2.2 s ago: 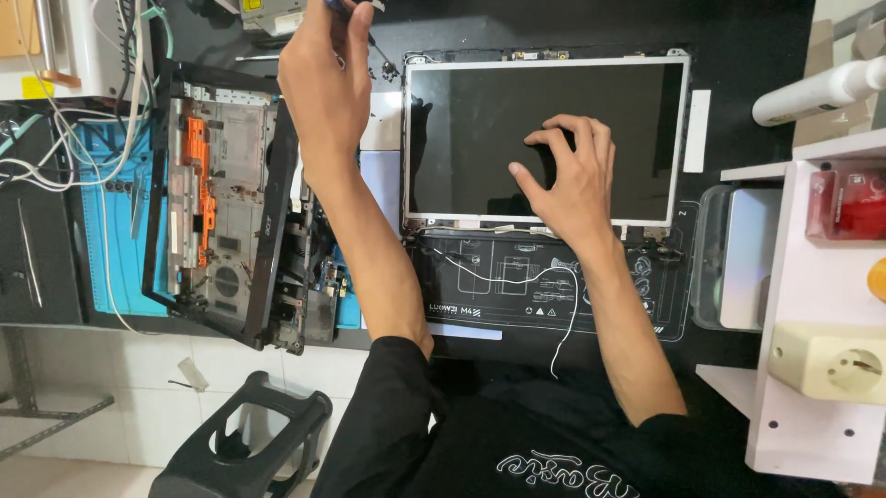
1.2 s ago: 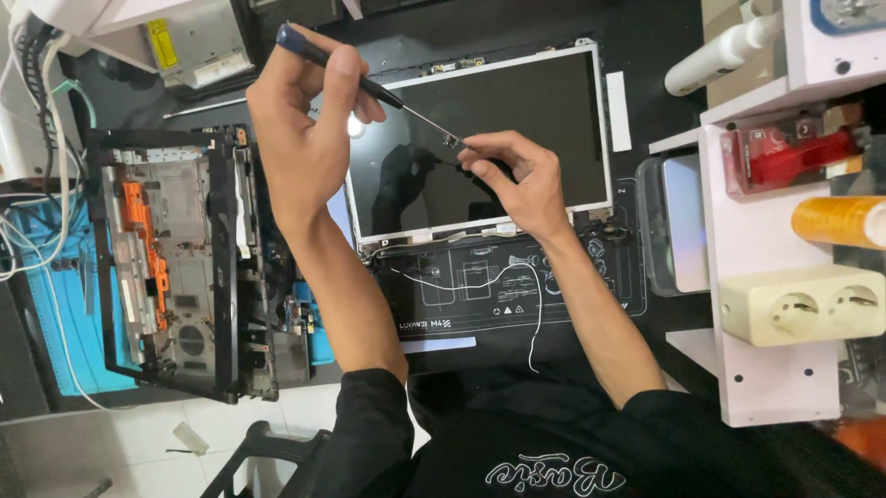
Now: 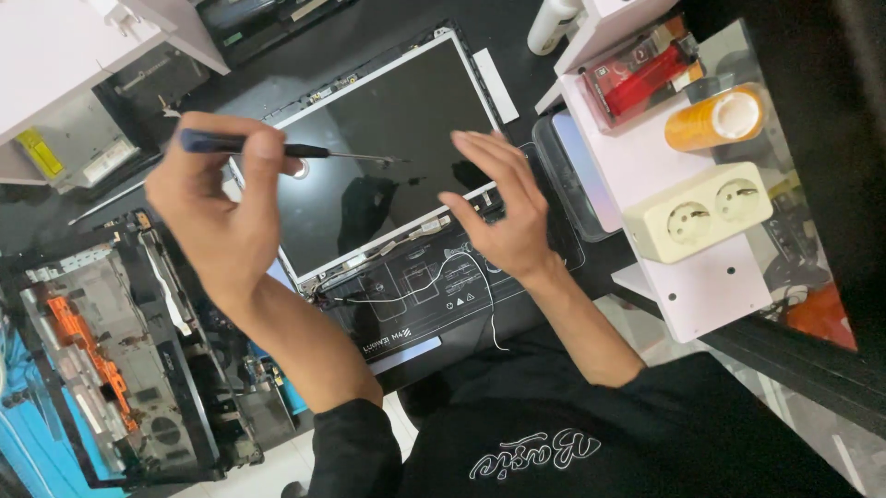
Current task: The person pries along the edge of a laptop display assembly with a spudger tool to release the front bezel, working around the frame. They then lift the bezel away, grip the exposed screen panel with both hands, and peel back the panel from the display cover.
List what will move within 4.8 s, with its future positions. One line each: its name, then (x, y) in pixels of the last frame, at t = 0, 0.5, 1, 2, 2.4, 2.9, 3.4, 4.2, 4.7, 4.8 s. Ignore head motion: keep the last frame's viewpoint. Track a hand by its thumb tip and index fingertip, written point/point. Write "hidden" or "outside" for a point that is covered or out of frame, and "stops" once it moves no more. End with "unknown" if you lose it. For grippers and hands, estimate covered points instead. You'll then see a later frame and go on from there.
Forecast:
blue-handled screwdriver: (291, 149) (496, 143) (489, 147) (552, 130) (554, 127) (546, 129) (550, 130) (352, 233) (249, 285) (255, 286)
left hand: (258, 125)/(255, 133) (534, 151)/(511, 146) (532, 155)/(510, 147) (530, 187)/(520, 190) (555, 189)/(553, 182) (525, 193)/(523, 194) (535, 196)/(537, 193) (502, 206)/(490, 214) (244, 318)/(243, 324) (250, 321)/(249, 328)
right hand: (445, 193)/(463, 139) (531, 205)/(541, 174) (533, 203)/(535, 181) (532, 207)/(539, 191) (527, 213)/(538, 192) (528, 214)/(534, 200) (525, 216)/(537, 187) (543, 208)/(536, 188) (530, 214)/(524, 193) (531, 213)/(526, 192)

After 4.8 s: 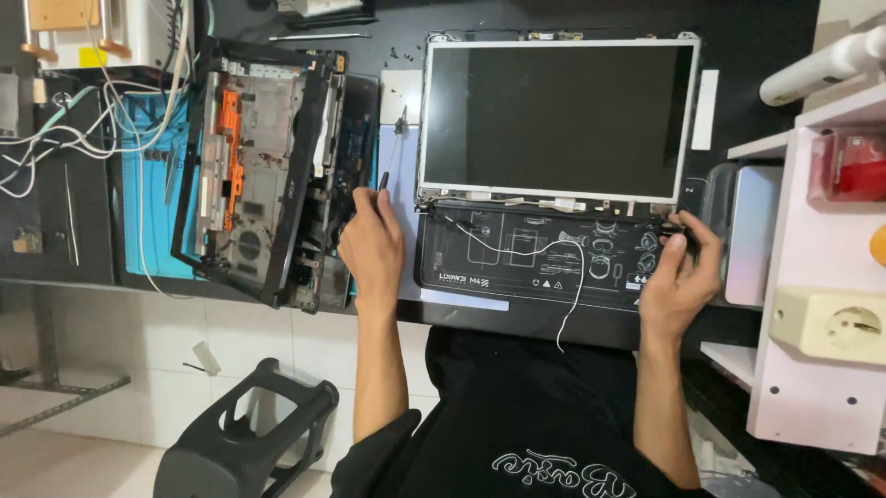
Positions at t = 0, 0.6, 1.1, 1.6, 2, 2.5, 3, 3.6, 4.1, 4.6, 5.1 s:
blue-handled screwdriver: (386, 172) (355, 185) (468, 145) stops
black Acer screen bezel: (253, 174) (253, 174) (254, 189) (288, 147) (536, 120) (565, 120) (567, 123) (559, 129) (558, 128) (555, 128) (552, 131)
left hand: (383, 193)/(375, 200) (378, 200)/(373, 210) (282, 248)/(257, 234) (315, 263)/(286, 233) (487, 246)/(491, 210) (511, 211)/(521, 179) (440, 167)/(447, 151) (433, 181)/(423, 163) (442, 177)/(432, 162) (462, 174)/(440, 148) (635, 248)/(636, 239)
right hand: (679, 237)/(685, 216) (654, 254)/(669, 242) (521, 236)/(517, 218) (539, 228)/(540, 206) (735, 194)/(744, 153) (682, 204)/(721, 166) (675, 214)/(713, 177) (683, 207)/(708, 170) (699, 208)/(712, 176) stops

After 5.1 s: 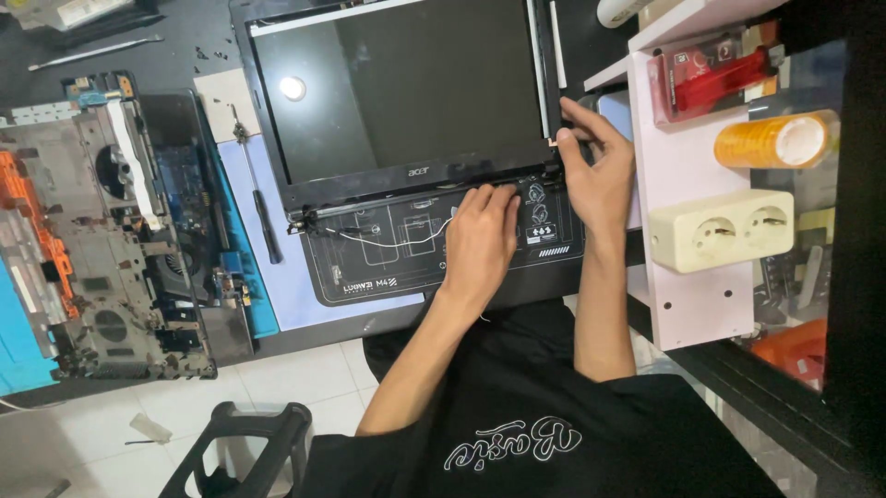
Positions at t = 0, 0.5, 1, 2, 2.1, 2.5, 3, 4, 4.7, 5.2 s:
black Acer screen bezel: (401, 91) (404, 94) (407, 98) (399, 88) (399, 90) (399, 89) (400, 93) (396, 86) (380, 78) (369, 97)
laptop display panel with lid: (401, 94) (401, 94) (401, 94) (401, 94) (401, 94) (401, 94) (401, 94) (397, 86) (381, 78) (370, 96)
left hand: (513, 199)/(511, 190) (525, 224)/(533, 209) (518, 228)/(513, 229) (267, 200)/(269, 190) (279, 200)/(281, 189) (276, 199)/(275, 189) (284, 205)/(284, 199) (264, 168)/(252, 152) (227, 184)/(225, 167) (194, 182)/(207, 167)
right hand: (561, 136)/(565, 101) (560, 135)/(565, 100) (557, 137)/(562, 103) (551, 143)/(559, 108) (552, 143)/(559, 108) (554, 142)/(562, 106) (549, 151)/(558, 113) (540, 101)/(549, 57) (567, 55)/(549, 58) (590, 59)/(569, 45)

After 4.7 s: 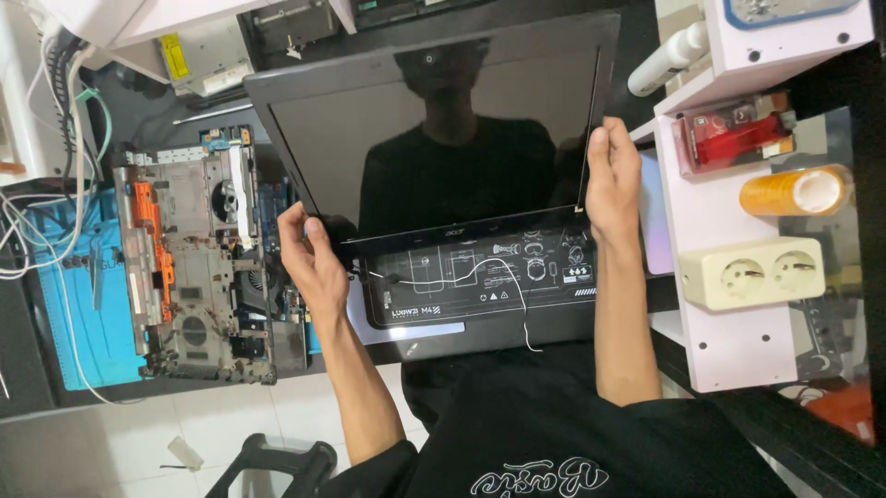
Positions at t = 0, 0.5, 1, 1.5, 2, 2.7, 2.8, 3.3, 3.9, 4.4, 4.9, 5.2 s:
black Acer screen bezel: (443, 141) (436, 153) (455, 169) (441, 186) (443, 190) (453, 186) (455, 182) (489, 178) (491, 177) (450, 188) (453, 184) (454, 179)
laptop display panel with lid: (443, 141) (436, 153) (456, 168) (443, 184) (445, 188) (455, 184) (456, 180) (488, 176) (497, 174) (451, 185) (453, 183) (454, 177)
left hand: (312, 216)/(311, 204) (288, 213)/(298, 203) (285, 206)/(287, 183) (213, 176)/(236, 154) (273, 170)/(276, 161) (379, 150)/(375, 151) (388, 146)/(384, 151) (495, 138)/(479, 141) (516, 135)/(496, 136) (224, 180)/(264, 157) (212, 198)/(260, 179) (204, 200)/(252, 178)
right hand: (595, 129)/(580, 131) (613, 130)/(597, 120) (661, 102)/(650, 82) (663, 98)/(643, 100) (663, 110)/(640, 109) (667, 118)/(645, 107) (671, 113)/(645, 107) (682, 111)/(651, 99) (676, 110)/(649, 93) (677, 111)/(655, 96) (674, 127)/(650, 105) (654, 125)/(635, 103)

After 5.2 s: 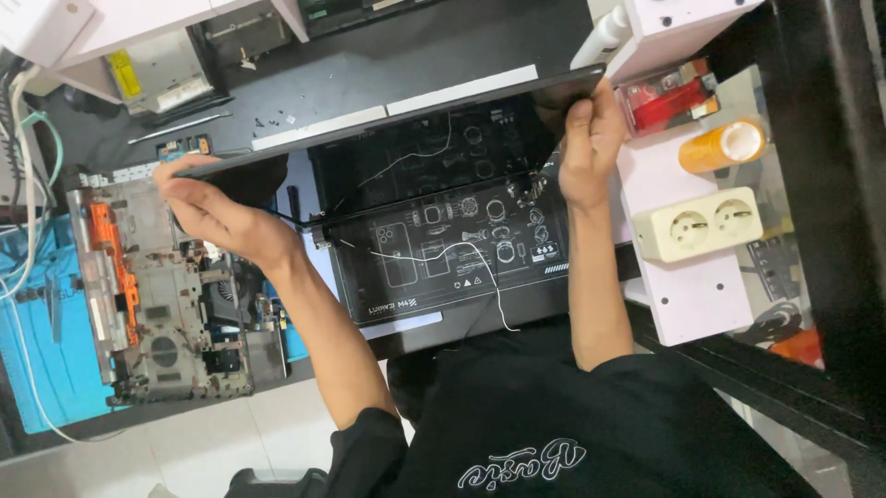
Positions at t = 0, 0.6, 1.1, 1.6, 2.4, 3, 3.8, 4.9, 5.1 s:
black Acer screen bezel: (408, 160) (407, 154) (407, 156) (404, 155) (344, 117) (371, 168) (384, 194) (398, 183) (401, 183)
laptop display panel with lid: (408, 160) (407, 154) (407, 156) (404, 155) (344, 117) (371, 168) (384, 191) (398, 180) (401, 181)
left hand: (165, 191)/(213, 173) (167, 192)/(213, 175) (166, 192)/(215, 173) (163, 189)/(209, 166) (40, 98)/(97, 151) (150, 133)/(185, 133) (217, 168)/(245, 155) (226, 161)/(255, 149) (222, 161)/(249, 150)
right hand: (582, 100)/(566, 85) (560, 127)/(550, 102) (541, 148)/(540, 132) (533, 170)/(544, 164) (529, 156)/(524, 150) (565, 191)/(560, 155) (550, 252)/(553, 232) (574, 237)/(575, 220) (580, 244)/(581, 222)

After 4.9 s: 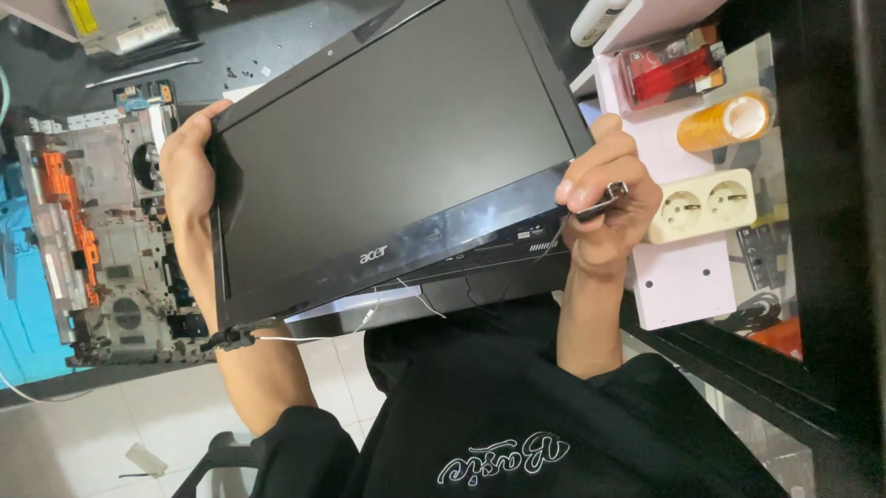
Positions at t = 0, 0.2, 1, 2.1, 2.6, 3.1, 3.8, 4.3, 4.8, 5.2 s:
black Acer screen bezel: (388, 149) (391, 150) (328, 121) (310, 136) (346, 135) (397, 94) (398, 112) (398, 113) (410, 113) (414, 110)
laptop display panel with lid: (388, 147) (391, 148) (328, 121) (310, 136) (346, 135) (397, 94) (398, 112) (398, 113) (410, 113) (414, 110)
left hand: (199, 117)/(233, 105) (195, 118)/(226, 106) outside/(25, 103) outside outside/(33, 94) (78, 53)/(130, 53) (121, 110)/(161, 96) (144, 120)/(209, 134) (205, 159)/(263, 152) (210, 163)/(276, 159)
right hand: (578, 219)/(579, 200) (584, 226)/(585, 201) (561, 151)/(577, 108) (538, 144)/(521, 134) (530, 151)/(532, 132) (573, 103)/(557, 79) (612, 4)/outside (564, 16)/(583, 11) (566, 23)/(592, 16) (567, 24)/(591, 19)

